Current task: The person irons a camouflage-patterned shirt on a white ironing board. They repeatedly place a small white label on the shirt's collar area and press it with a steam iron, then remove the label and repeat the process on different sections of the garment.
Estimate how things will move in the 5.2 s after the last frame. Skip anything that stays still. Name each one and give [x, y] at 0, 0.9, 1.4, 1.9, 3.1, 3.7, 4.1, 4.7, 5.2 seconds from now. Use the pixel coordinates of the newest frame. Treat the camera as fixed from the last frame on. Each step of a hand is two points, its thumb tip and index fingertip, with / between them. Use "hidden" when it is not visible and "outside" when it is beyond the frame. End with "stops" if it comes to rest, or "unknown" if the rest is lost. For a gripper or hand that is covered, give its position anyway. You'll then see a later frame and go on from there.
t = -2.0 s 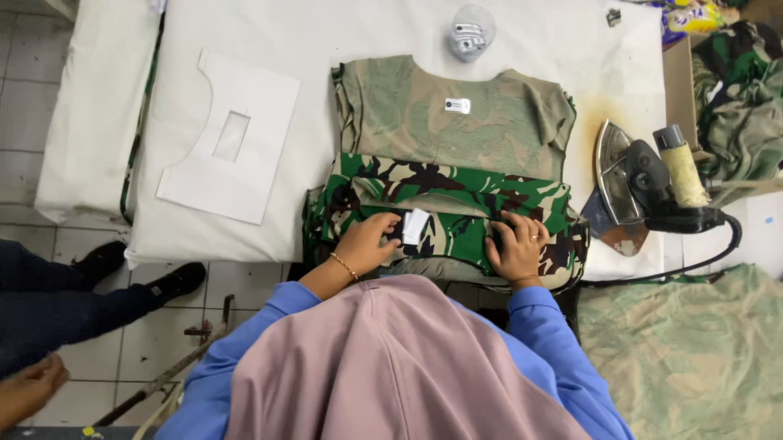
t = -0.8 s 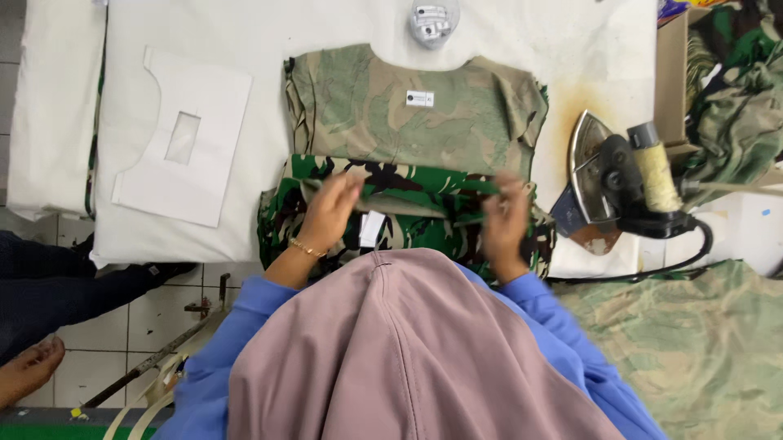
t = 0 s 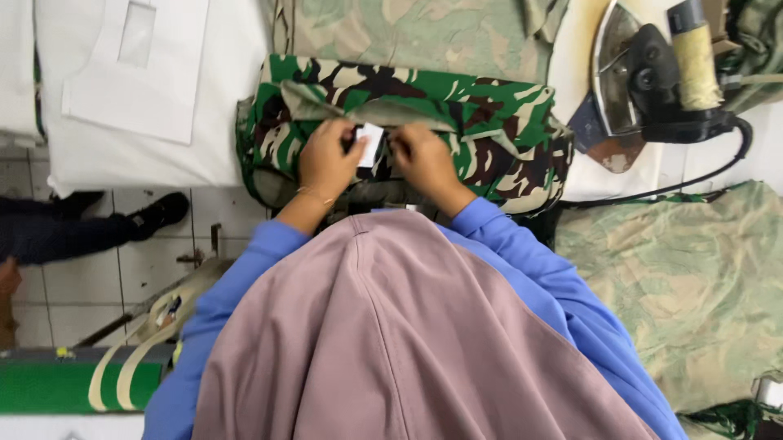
camouflage shirt panel: [398, 141] [413, 119] [383, 119] [393, 112] [403, 99] [399, 99] [402, 96] [400, 97] [395, 98]
bunch of white labels: [368, 144] hidden hidden [292, 100] [300, 97] stops
left hand: [367, 143]/[353, 130] [352, 104]/[359, 103] [301, 95]/[309, 87] [304, 94]/[301, 87] [315, 82]/[308, 75] stops
right hand: [392, 145]/[394, 140] [460, 117]/[467, 106] [468, 139]/[466, 121] [502, 131]/[497, 122] [498, 106]/[491, 98] [496, 108]/[491, 99] [497, 100]/[490, 94] [498, 105]/[494, 95] [481, 102]/[490, 93]

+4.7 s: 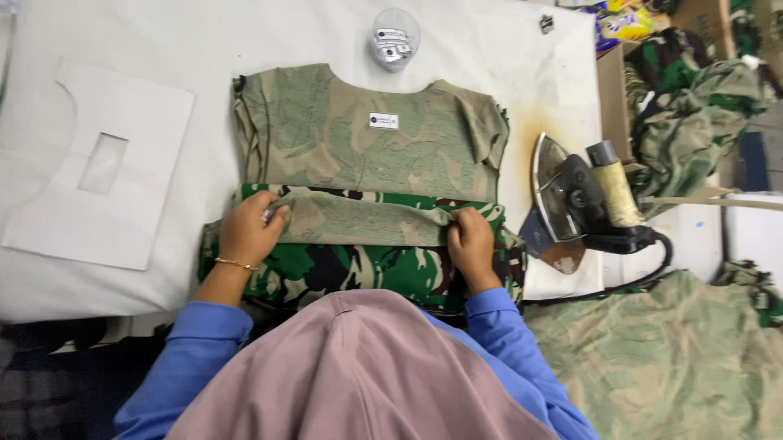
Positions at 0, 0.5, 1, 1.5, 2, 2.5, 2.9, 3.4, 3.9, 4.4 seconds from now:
camouflage shirt panel: [365, 220] [360, 221] [360, 221] [374, 215] [369, 143] [366, 152] [366, 144] stops
bunch of white labels: [268, 214] [266, 216] [264, 216] [270, 162] [276, 112] [282, 64] [297, 96] [320, 145] [332, 205] [335, 220]
left hand: [284, 209]/[277, 202] [283, 212]/[275, 204] [282, 213]/[274, 204] [274, 197]/[271, 189] [282, 82]/[278, 77] [295, 62]/[291, 63] [347, 121]/[350, 122] [321, 120]/[336, 102] [317, 176]/[337, 155] [366, 215]/[363, 211]
right hand: [454, 226]/[450, 218] [439, 224]/[446, 216] [447, 222]/[447, 218] [481, 207]/[479, 203] [465, 103]/[469, 102] [453, 88]/[455, 82] [381, 136]/[376, 107] [438, 133]/[439, 116] [342, 214]/[350, 201] [380, 241]/[390, 216]

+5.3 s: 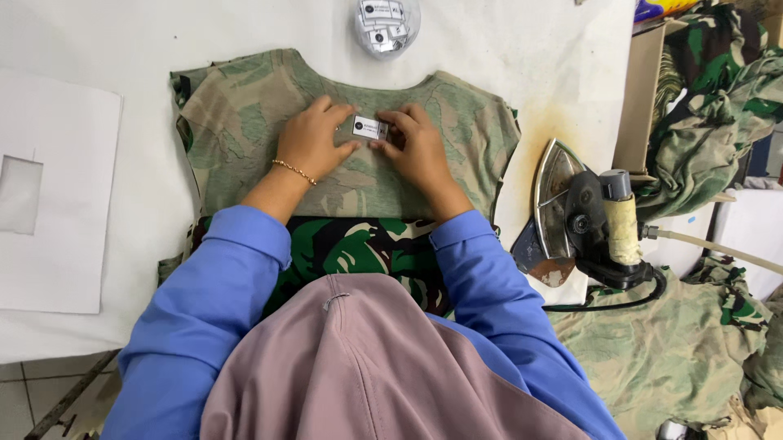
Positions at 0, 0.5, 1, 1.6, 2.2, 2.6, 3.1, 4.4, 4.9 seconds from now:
steam iron: [587, 214] [587, 214] [587, 214] [502, 191] [453, 178] [570, 220] [580, 217] stops
bunch of white labels: hidden hidden hidden [273, 275] [258, 298] hidden hidden hidden hidden
left hand: [355, 147]/[354, 114] [353, 140]/[353, 117] [320, 137]/[310, 112] [269, 275]/[284, 234] [265, 279]/[269, 265] [325, 304]/[329, 296] [324, 297]/[325, 288] [197, 307]/[181, 312] [189, 311]/[180, 316]
right hand: [371, 142]/[378, 115] [369, 141]/[373, 116] [515, 141]/[534, 114] [493, 177]/[527, 160] [426, 153]/[463, 148] [571, 203]/[605, 193] [344, 317]/[353, 303] [345, 325]/[353, 314] [345, 318]/[351, 309]

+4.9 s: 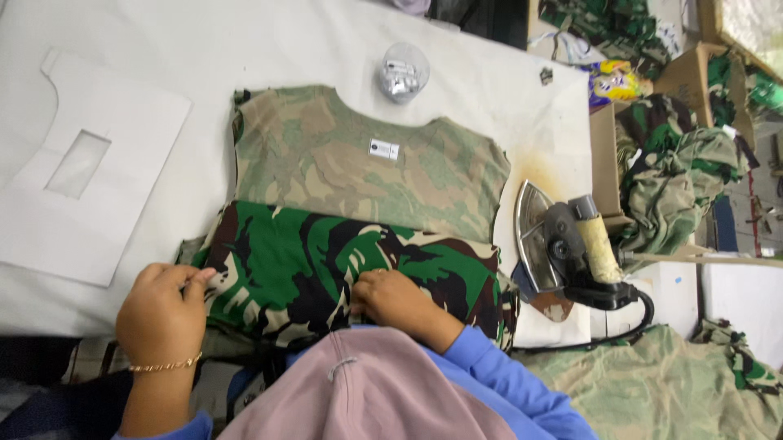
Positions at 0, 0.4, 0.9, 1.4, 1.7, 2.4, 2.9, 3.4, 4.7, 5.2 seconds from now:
camouflage shirt panel: [349, 271] [355, 265] [355, 269] [352, 274] [348, 269] [356, 245] [367, 177] [369, 176] [367, 169] [367, 169]
bunch of white labels: hidden [199, 288] hidden hidden hidden hidden hidden hidden [367, 213] [374, 224]
left hand: [208, 274]/[198, 280] [226, 266]/[231, 260] [247, 268]/[252, 247] [259, 294]/[262, 264] [275, 288]/[274, 279] [279, 234]/[270, 222] [302, 117]/[296, 110] [303, 107]/[292, 98] [360, 180]/[374, 156] [360, 192]/[376, 170]
right hand: [352, 309]/[358, 302] [327, 324]/[344, 307] [308, 304]/[309, 295] [296, 318]/[300, 304] [345, 289]/[335, 278] [457, 241]/[462, 235] [466, 146]/[470, 143] [453, 133]/[464, 126] [378, 210]/[387, 204] [387, 215]/[399, 209]

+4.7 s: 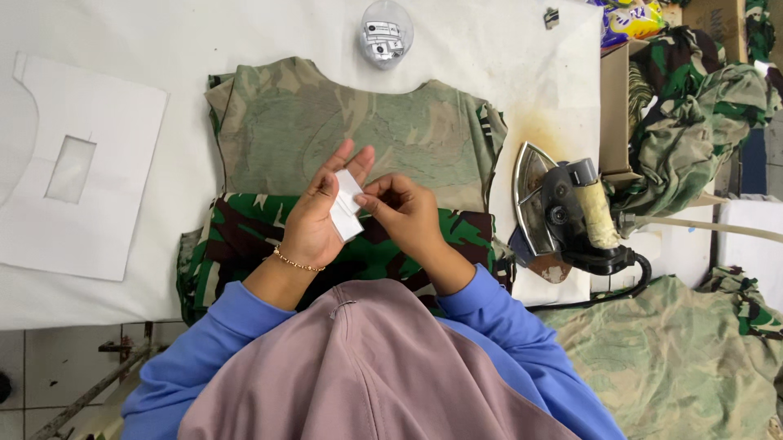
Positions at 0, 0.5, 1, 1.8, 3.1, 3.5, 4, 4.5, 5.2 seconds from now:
steam iron: [566, 211] [566, 211] [566, 211] [566, 211] [566, 211] [562, 203] [413, 140] [477, 170] [571, 211]
bunch of white labels: [345, 204] [351, 216] [338, 219] [341, 156] hidden [247, 180] [254, 220] [278, 228] hidden
small white size label: hidden hidden [374, 197] [356, 159] [371, 127] stops
left hand: [332, 174]/[348, 143] [334, 186]/[351, 157] [337, 185]/[347, 174] [373, 161]/[357, 161] [358, 133]/[359, 109] [261, 162]/[267, 144] [266, 198]/[273, 186] [301, 225]/[304, 215] [358, 281]/[357, 261]
right hand: [357, 199]/[366, 191] [361, 208]/[374, 200] [392, 198]/[392, 200] [367, 152]/[366, 146] [382, 133]/[385, 108] [569, 172]/[581, 176] [385, 113]/[407, 100] [463, 126]/[489, 126] [385, 288]/[391, 282]

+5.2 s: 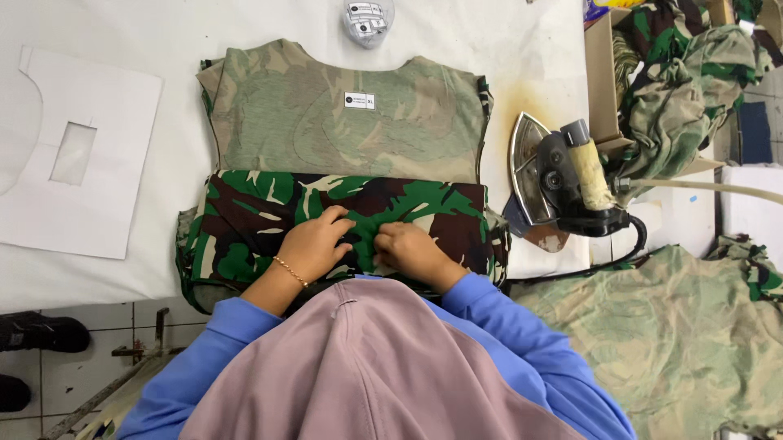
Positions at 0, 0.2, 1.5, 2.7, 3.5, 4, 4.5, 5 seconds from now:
camouflage shirt panel: [352, 226] [354, 230] [350, 164] [346, 122] stops
bunch of white labels: hidden hidden hidden [294, 77] [336, 176] [340, 165] hidden hidden
small white size label: hidden hidden hidden hidden hidden [353, 171] [353, 104] [355, 90]
left hand: [349, 247]/[348, 228] [350, 260]/[344, 244] [266, 107]/[264, 116] [302, 92]/[309, 78] [328, 136]/[352, 132] [354, 172]/[348, 127] [345, 104]/[334, 85] [342, 104]/[339, 81]
right hand: [378, 257]/[383, 249] [380, 248]/[384, 245] [433, 150]/[429, 150] [369, 103]/[371, 71] [355, 140]/[354, 139] [359, 161]/[360, 121] [371, 106]/[374, 107] [365, 102]/[369, 82]

